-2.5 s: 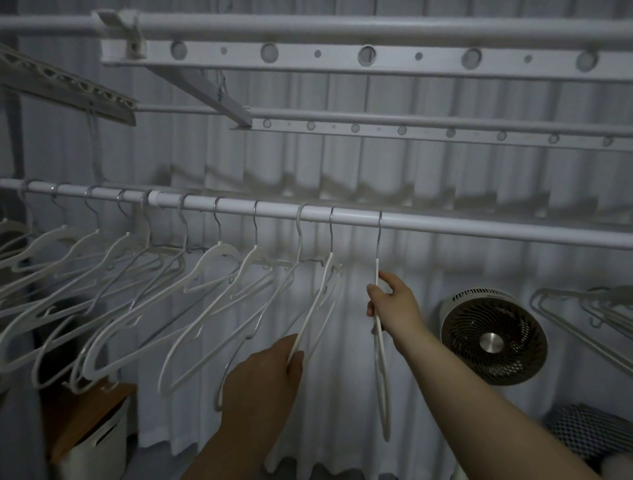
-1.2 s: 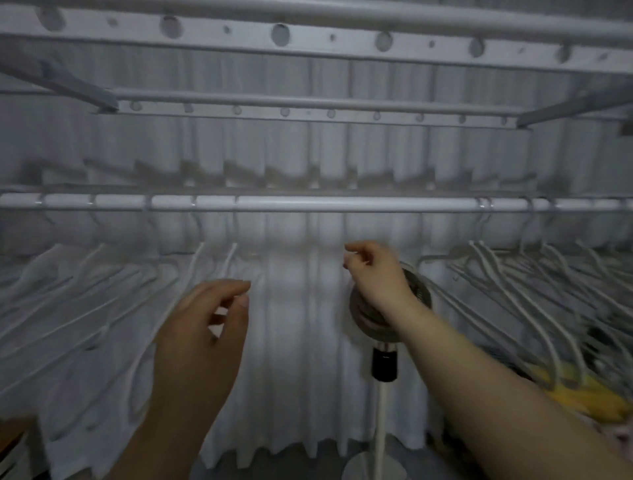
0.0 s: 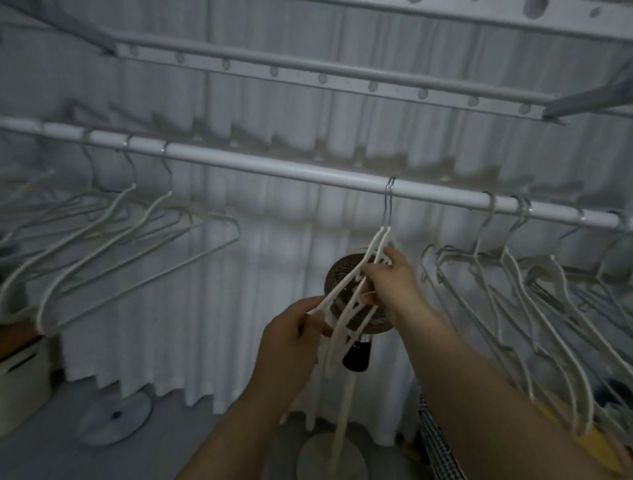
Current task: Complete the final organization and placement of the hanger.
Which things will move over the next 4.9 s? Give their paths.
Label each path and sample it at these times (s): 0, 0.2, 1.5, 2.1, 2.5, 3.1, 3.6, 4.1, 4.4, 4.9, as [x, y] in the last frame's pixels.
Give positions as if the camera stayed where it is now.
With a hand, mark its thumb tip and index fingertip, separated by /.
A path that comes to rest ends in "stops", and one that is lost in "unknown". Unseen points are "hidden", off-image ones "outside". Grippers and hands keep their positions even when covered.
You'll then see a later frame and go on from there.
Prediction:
white plastic hanger: [341, 292] [279, 277] [155, 249] [168, 252] stops
white plastic hanger: [364, 302] [308, 292] [204, 276] [218, 280] [209, 262] stops
gray metal hanger: [475, 312] [475, 312] [475, 312] [475, 312] [475, 312] [475, 312] [440, 306] [413, 298] [379, 284] [291, 270]
gray metal hanger: hidden hidden hidden hidden hidden [526, 339] [532, 343] [514, 336] [449, 324] [327, 298]
left hand: [317, 306]/[340, 304] [254, 296]/[269, 286] [123, 269]/[142, 250] [127, 269]/[142, 254] [136, 224]/[162, 207] [535, 374]/[495, 326] [471, 356]/[463, 320] [410, 329]/[425, 307] [351, 318]/[365, 298] [234, 303]/[246, 282]
right hand: [364, 267]/[374, 244] [316, 262]/[331, 237] [212, 239]/[223, 218] [217, 236]/[231, 219] [268, 226]/[277, 220] [559, 295]/[551, 281] [511, 321]/[515, 276] [508, 314]/[509, 288] [442, 302]/[449, 271] [320, 268]/[327, 253]

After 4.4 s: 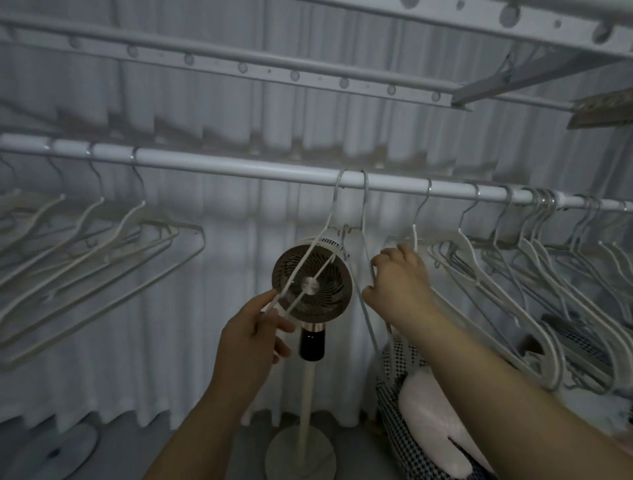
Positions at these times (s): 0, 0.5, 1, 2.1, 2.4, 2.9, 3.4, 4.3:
gray metal hanger: [312, 272] [196, 265] [143, 263] [142, 275] [164, 273] [173, 273] [173, 285] [173, 285]
gray metal hanger: [369, 302] [256, 292] [214, 289] [227, 293] [243, 293] [250, 294] [226, 296] [226, 296]
white plastic hanger: [445, 302] [445, 302] [445, 302] [445, 302] [445, 302] [445, 302] [445, 302] [401, 285]
white plastic hanger: [500, 307] [500, 307] [500, 307] [500, 307] [500, 307] [500, 307] [500, 307] [451, 300]
left hand: [272, 309]/[284, 288] [143, 310]/[157, 285] [91, 302]/[101, 280] [93, 312]/[102, 290] [115, 310]/[124, 287] [121, 313]/[131, 286] [184, 274]/[196, 253] [383, 318]/[381, 293]
right hand: [363, 282]/[370, 252] [243, 263]/[253, 246] [200, 254]/[205, 234] [211, 256]/[212, 236] [226, 258]/[234, 236] [234, 258]/[240, 236] [283, 246]/[282, 234] [459, 291]/[464, 267]

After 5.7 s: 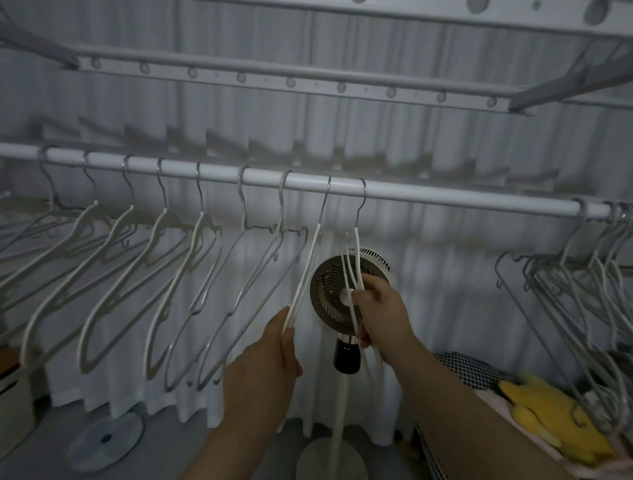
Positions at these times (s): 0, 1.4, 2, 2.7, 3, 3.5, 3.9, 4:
white plastic hanger: [305, 287] [293, 294] stops
white plastic hanger: [358, 297] [326, 296] stops
gray metal hanger: hidden [601, 339] [592, 320] [476, 295] [414, 300] [374, 301] stops
gray metal hanger: hidden hidden [556, 340] [471, 321] [427, 321] [406, 319] [410, 322] [417, 323]
left hand: [283, 321]/[280, 293] [456, 348]/[430, 316] [623, 378]/[588, 335] [450, 337]/[472, 322] [385, 337]/[397, 317] [350, 341]/[351, 310] [352, 342]/[353, 310] [356, 343]/[360, 311]
right hand: [359, 288]/[352, 275] [538, 280]/[530, 268] outside/[628, 291] [512, 297]/[502, 276] [459, 293]/[449, 272] [428, 291]/[417, 271] [431, 290]/[418, 270] [439, 290]/[427, 270]

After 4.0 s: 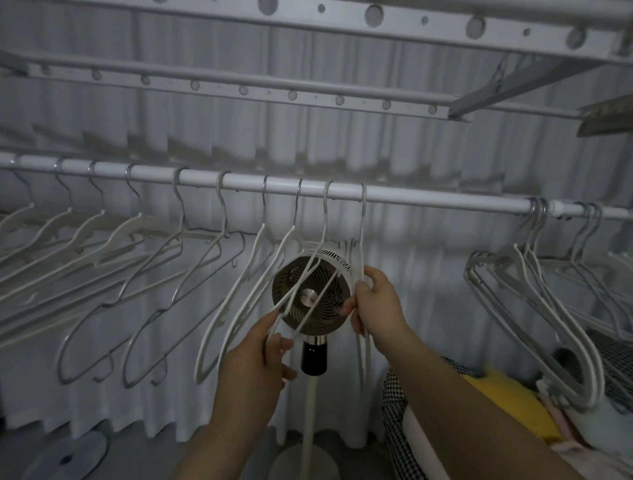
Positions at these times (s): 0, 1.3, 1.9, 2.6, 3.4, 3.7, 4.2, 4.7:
gray metal hanger: [309, 294] [303, 311] stops
gray metal hanger: [360, 317] [364, 314] [326, 312] stops
white plastic hanger: hidden hidden [539, 320] [556, 313] [480, 296] [458, 296] [430, 292] [416, 294]
gray metal hanger: hidden hidden hidden [592, 335] [536, 325] [506, 319] [489, 314] [458, 316]
white plastic hanger: hidden hidden hidden [627, 322] [563, 312] [538, 310] stops
left hand: [272, 329]/[280, 301] [299, 316]/[284, 293] [510, 315]/[522, 305] [577, 345]/[558, 319] [455, 323]/[450, 304] [423, 318]/[422, 302] [397, 312]/[396, 298] [394, 323]/[393, 301]
right hand: [360, 279]/[353, 262] [367, 266]/[369, 261] [575, 285]/[562, 277] [588, 299]/[574, 291] [514, 276]/[508, 262] [479, 277]/[493, 260] [487, 289]/[488, 274] [449, 282]/[449, 268]

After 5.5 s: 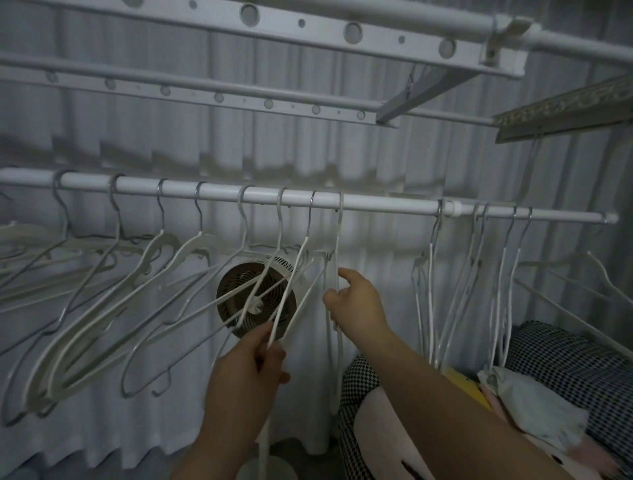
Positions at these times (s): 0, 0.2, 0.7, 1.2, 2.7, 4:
white plastic hanger: [295, 302] [295, 303] [316, 301] [331, 300] [298, 307] [298, 307]
gray metal hanger: [334, 322] [336, 323] [369, 327] [377, 326] [338, 316] [338, 316]
white plastic hanger: [428, 307] [428, 307] [428, 307] [428, 307] [428, 307] [413, 298]
gray metal hanger: [423, 317] [423, 317] [423, 317] [423, 317] hidden [455, 322]
left hand: [273, 337]/[276, 314] [277, 335]/[279, 311] [291, 335]/[295, 309] [308, 333]/[311, 307] [290, 327]/[281, 309] [399, 310]/[391, 292]
right hand: [326, 284]/[330, 265] [329, 285]/[333, 264] [361, 286]/[360, 268] [369, 286]/[372, 265] [369, 270]/[376, 253] [432, 284]/[425, 262]

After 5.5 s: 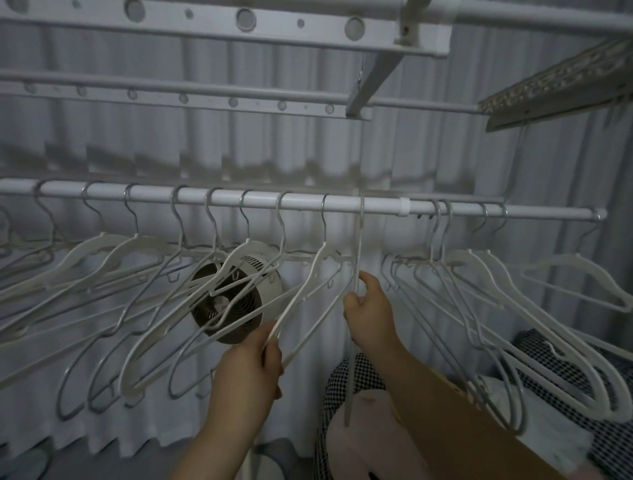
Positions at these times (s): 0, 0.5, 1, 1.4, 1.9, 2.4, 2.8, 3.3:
white plastic hanger: [307, 302] [289, 297] [297, 314] stops
gray metal hanger: [445, 332] [445, 332] [445, 332] [445, 332] [458, 337] [422, 334] [396, 317] [403, 320]
gray metal hanger: [465, 335] [465, 335] [465, 335] [465, 335] [475, 337] [425, 331] [428, 335] [448, 341]
left hand: [265, 334]/[285, 316] [256, 332]/[263, 315] [248, 334]/[247, 311] [410, 323]/[412, 313] [524, 372]/[487, 336] [435, 357]/[437, 338] [385, 353]/[376, 326] [382, 353]/[380, 330]
right hand: [350, 290]/[355, 268] [342, 289]/[349, 265] [367, 277]/[369, 259] [504, 284]/[494, 270] [484, 307]/[471, 295] [423, 288]/[412, 269] [421, 282]/[417, 258] [438, 284]/[436, 262]

